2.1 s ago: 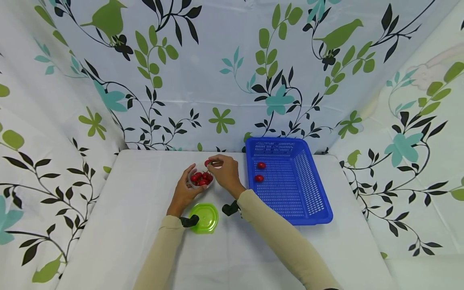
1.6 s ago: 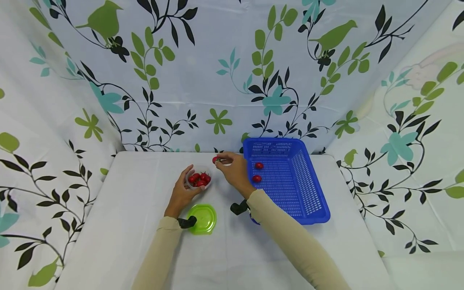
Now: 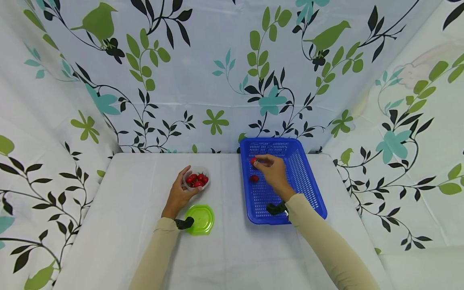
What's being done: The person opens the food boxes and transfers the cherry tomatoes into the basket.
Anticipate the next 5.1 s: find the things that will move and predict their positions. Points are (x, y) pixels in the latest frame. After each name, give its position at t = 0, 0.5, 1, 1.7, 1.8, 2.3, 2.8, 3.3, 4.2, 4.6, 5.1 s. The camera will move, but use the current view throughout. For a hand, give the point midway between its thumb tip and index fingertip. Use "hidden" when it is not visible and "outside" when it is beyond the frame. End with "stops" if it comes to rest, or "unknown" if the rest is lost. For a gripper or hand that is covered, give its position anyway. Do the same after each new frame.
red cherry tomato: (253, 161) (256, 163) (258, 165) (256, 169) (256, 169) (254, 171) (253, 171) (257, 168) stops
right hand: (251, 160) (256, 162) (257, 164) (256, 168) (255, 169) (255, 171) (256, 172) (256, 165) (222, 162) (213, 164) (205, 168)

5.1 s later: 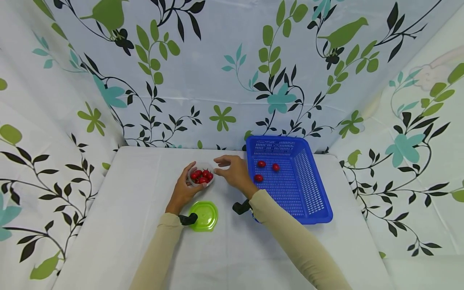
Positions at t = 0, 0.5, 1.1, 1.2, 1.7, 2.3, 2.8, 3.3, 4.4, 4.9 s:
red cherry tomato: hidden hidden hidden hidden hidden hidden hidden (197, 173) (207, 167) (212, 164)
right hand: (211, 165) (204, 168) (199, 171) (198, 172) (194, 173) (190, 174) (189, 174) (191, 172) (203, 166) (209, 163)

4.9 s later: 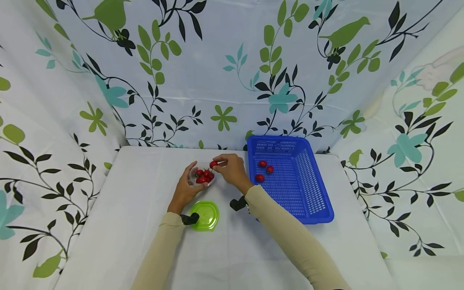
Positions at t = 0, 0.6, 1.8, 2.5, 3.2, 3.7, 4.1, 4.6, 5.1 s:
red cherry tomato: (213, 164) (220, 163) (233, 159) (242, 157) (252, 156) (258, 157) (263, 159) (268, 162) (269, 167)
right hand: (210, 163) (216, 162) (229, 159) (239, 157) (248, 156) (255, 157) (260, 159) (265, 162) (266, 169)

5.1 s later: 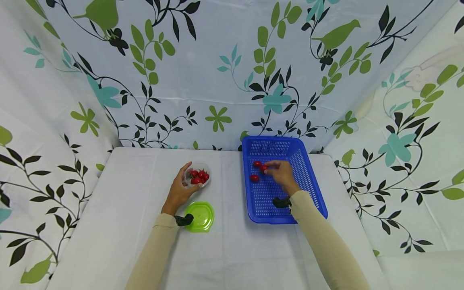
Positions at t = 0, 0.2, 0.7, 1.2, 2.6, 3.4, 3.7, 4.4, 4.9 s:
red cherry tomato: (264, 168) (264, 170) (264, 172) (263, 174) hidden (262, 177) stops
right hand: (261, 169) (261, 170) (261, 173) (261, 174) (244, 160) (215, 165) (206, 170) (194, 175) (189, 177)

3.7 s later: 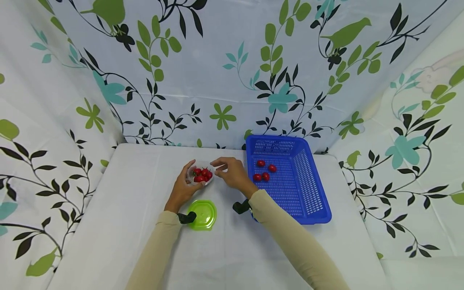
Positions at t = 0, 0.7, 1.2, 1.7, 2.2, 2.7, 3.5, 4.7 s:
red cherry tomato: hidden hidden hidden hidden (194, 173) (197, 171) (211, 162) (241, 155)
right hand: (210, 168) (198, 173) (193, 175) (189, 173) (189, 173) (193, 170) (207, 163) (236, 156)

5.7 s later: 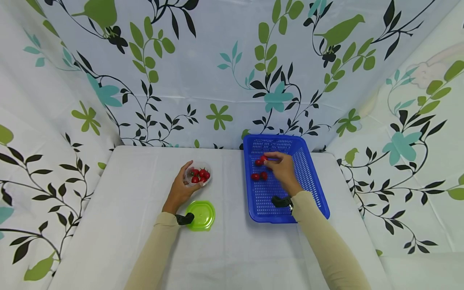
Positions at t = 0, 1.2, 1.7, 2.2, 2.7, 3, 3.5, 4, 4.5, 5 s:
red cherry tomato: (263, 159) (271, 168) (270, 172) stops
right hand: (261, 158) (268, 169) (267, 171) (267, 173) (267, 166) (262, 159) (246, 155) (221, 157) (203, 164) (194, 168)

